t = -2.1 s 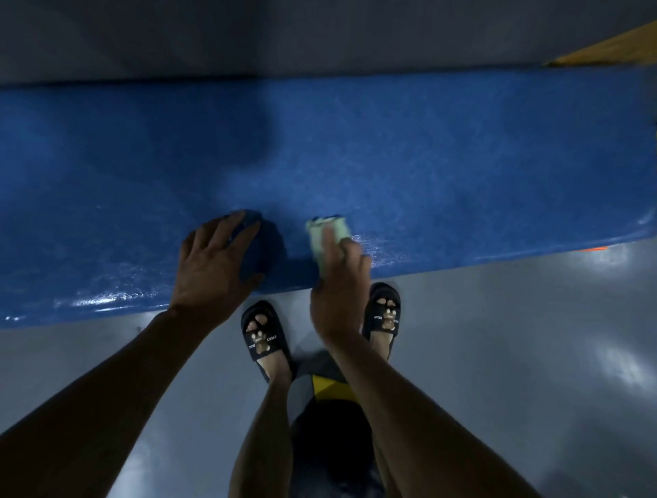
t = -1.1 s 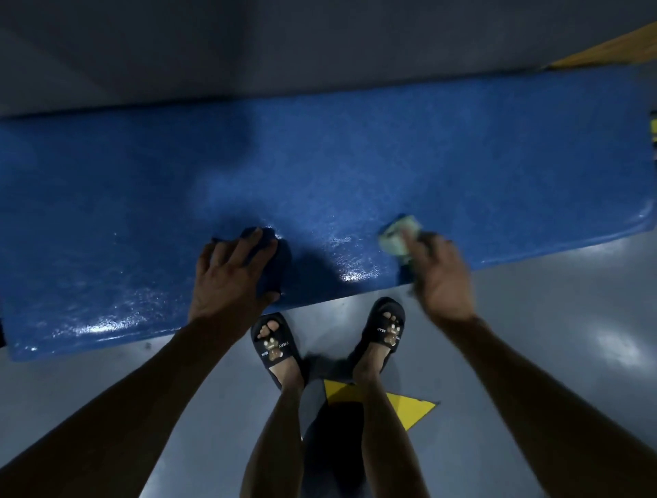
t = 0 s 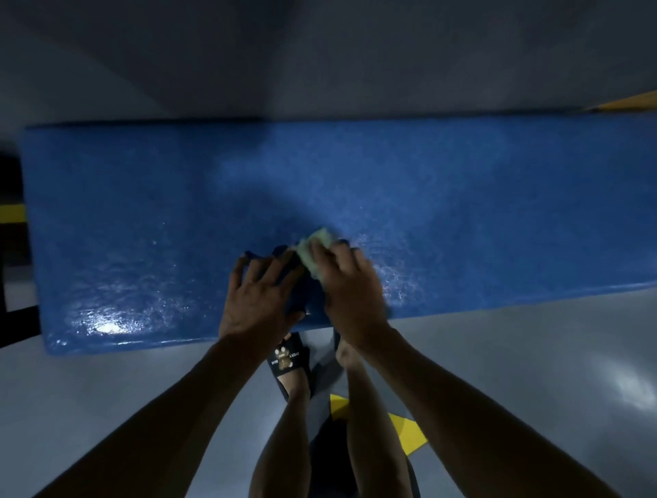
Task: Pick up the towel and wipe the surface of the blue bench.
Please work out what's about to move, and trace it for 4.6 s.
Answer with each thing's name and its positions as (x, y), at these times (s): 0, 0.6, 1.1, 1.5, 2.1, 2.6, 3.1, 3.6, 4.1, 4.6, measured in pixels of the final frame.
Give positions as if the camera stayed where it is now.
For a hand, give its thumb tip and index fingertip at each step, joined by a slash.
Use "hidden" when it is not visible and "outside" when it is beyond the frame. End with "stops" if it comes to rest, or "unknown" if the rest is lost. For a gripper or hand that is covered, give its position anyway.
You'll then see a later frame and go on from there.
light green towel: (313, 249) (376, 203) (466, 182) (346, 197) (314, 189) (333, 131) (486, 125) (351, 147) (319, 144) (417, 126)
left hand: (300, 316)/(300, 265) (287, 294)/(288, 235) (282, 290)/(278, 218) stops
right hand: (336, 278)/(320, 239) (375, 242)/(377, 196) (466, 224)/(469, 180) (376, 218)/(351, 186) (350, 205)/(319, 178) (352, 163)/(340, 126) (486, 158)/(491, 120) (398, 169)/(361, 139) (345, 181)/(321, 138) (435, 159)/(429, 117)

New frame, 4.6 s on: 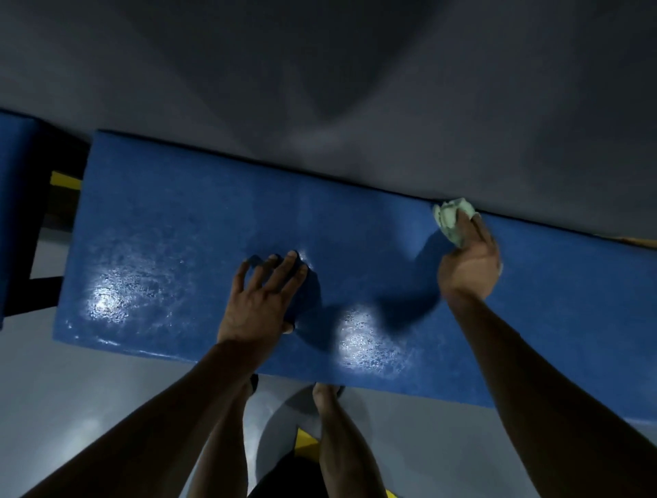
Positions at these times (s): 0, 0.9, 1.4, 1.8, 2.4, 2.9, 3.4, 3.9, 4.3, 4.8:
light green towel: (452, 219) (392, 211) (274, 204) (283, 210) (326, 235) (359, 256) (293, 295) (200, 328) (352, 316) (325, 338)
left hand: (286, 335)/(297, 267) (204, 316)/(214, 246) (204, 315)/(215, 245) (209, 309)/(216, 241) (213, 307)/(217, 238) (214, 307)/(216, 239) (200, 309)/(200, 240) (167, 339)/(175, 271) stops
right hand: (461, 255)/(465, 214) (391, 246)/(400, 211) (306, 229)/(285, 199) (263, 240)/(289, 207) (311, 269)/(330, 233) (370, 305)/(374, 255) (322, 321)/(301, 288) (218, 359)/(202, 322) (349, 360)/(358, 318) (342, 365)/(333, 338)

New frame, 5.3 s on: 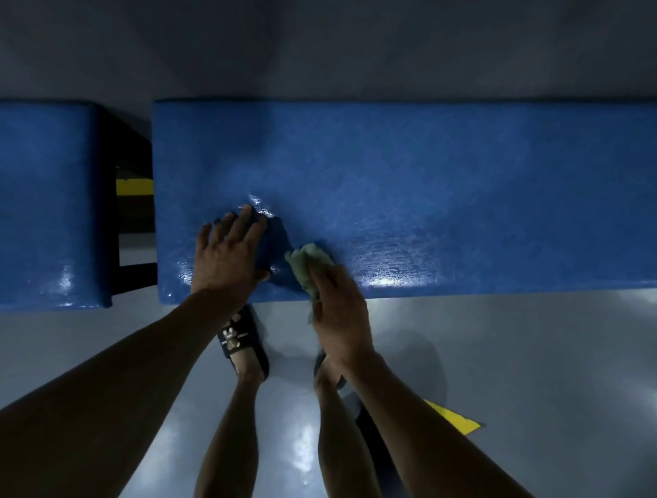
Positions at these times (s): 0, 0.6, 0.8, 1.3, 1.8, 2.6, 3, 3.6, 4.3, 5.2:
light green towel: (306, 265) (374, 251) (285, 269) (365, 254) (394, 257) (375, 264) (218, 266) (210, 218) (231, 199) (367, 121)
left hand: (267, 273)/(260, 215) (266, 271)/(260, 213) (263, 271)/(258, 213) (186, 259)/(190, 222) (189, 255)/(194, 222) stops
right hand: (319, 298)/(309, 255) (358, 283)/(375, 248) (288, 305)/(287, 261) (352, 278)/(369, 249) (398, 273)/(408, 254) (381, 274)/(394, 240) (215, 297)/(213, 248) (208, 251)/(210, 213) (243, 229)/(237, 189) (352, 152)/(367, 119)

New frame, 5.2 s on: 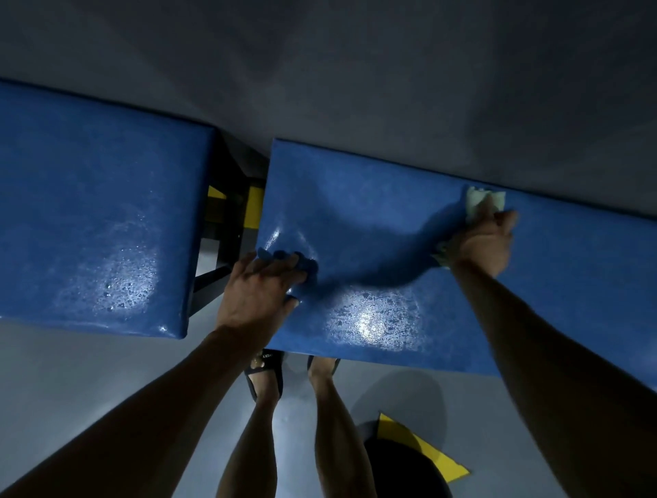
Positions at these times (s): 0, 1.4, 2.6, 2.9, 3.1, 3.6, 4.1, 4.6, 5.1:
light green towel: (483, 205) (469, 193) (348, 178) (342, 168) (282, 188) (291, 206) (361, 229) (397, 301) (349, 328)
left hand: (291, 303)/(301, 272) (294, 307)/(300, 275) (289, 306)/(298, 270) (289, 303)/(298, 268) (282, 306)/(294, 273) (238, 299)/(252, 271) (246, 315)/(256, 280) (248, 327)/(260, 285) (251, 326)/(261, 286)
right hand: (460, 230)/(480, 202) (461, 223)/(478, 183) (364, 199)/(357, 161) (350, 199)/(347, 160) (307, 216)/(286, 180) (307, 244)/(296, 200) (360, 265)/(363, 223) (412, 329)/(405, 287) (353, 365)/(357, 320)

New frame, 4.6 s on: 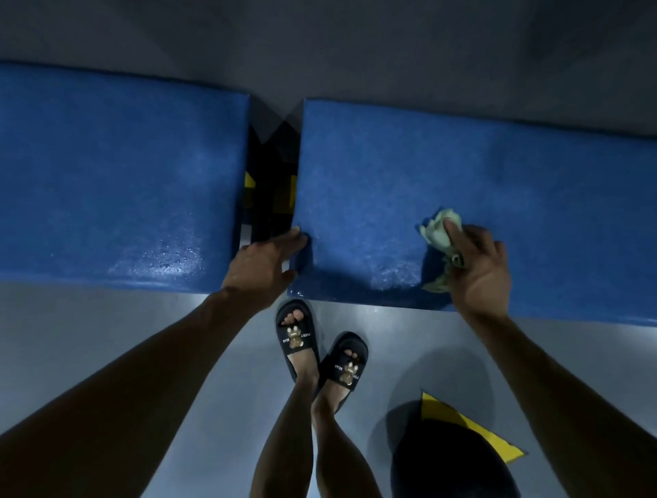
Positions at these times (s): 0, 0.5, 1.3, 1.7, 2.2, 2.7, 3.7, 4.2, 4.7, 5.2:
light green towel: (440, 239) (394, 270) (381, 283) (291, 281) (295, 233) (296, 172) (291, 150) (414, 118) (315, 143) (327, 226)
left hand: (296, 274)/(305, 234) (299, 273)/(306, 235) (268, 272)/(303, 234) (254, 244)/(284, 207) (218, 223)/(252, 186) (215, 235)/(249, 208) (248, 201)/(276, 179) (262, 204)/(287, 176) (268, 213)/(292, 188) (264, 219)/(296, 219)
right hand: (459, 263)/(447, 224) (401, 308)/(402, 260) (381, 305)/(396, 261) (269, 304)/(298, 267) (312, 257)/(295, 228) (316, 182)/(298, 165) (310, 149)/(289, 144) (429, 145)/(424, 108) (342, 155)/(308, 136) (340, 249)/(305, 232)

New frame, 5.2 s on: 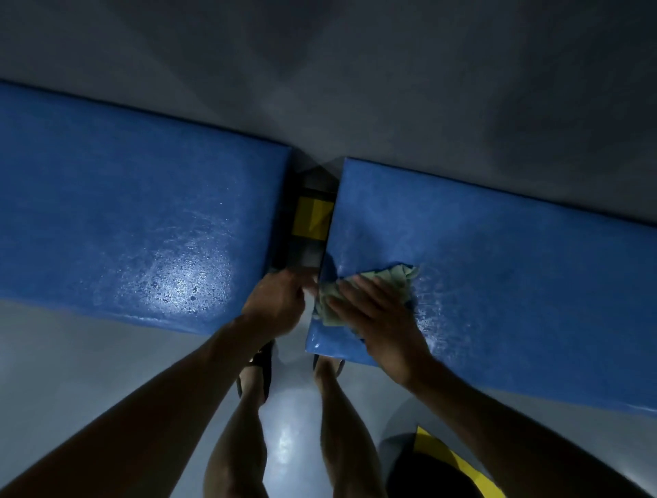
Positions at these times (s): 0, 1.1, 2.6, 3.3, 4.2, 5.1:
light green towel: (354, 293) (312, 308) (120, 299) (175, 307) (154, 297) (213, 241)
left hand: (296, 288)/(326, 284) (142, 315)/(175, 304) (114, 309)/(121, 271) (85, 303)/(94, 258) (82, 300)/(88, 241) (84, 295)/(90, 242)
right hand: (364, 317)/(332, 296) (321, 332)/(313, 297) (123, 328)/(131, 293) (172, 335)/(178, 307) (147, 321)/(162, 289) (199, 266)/(218, 242)

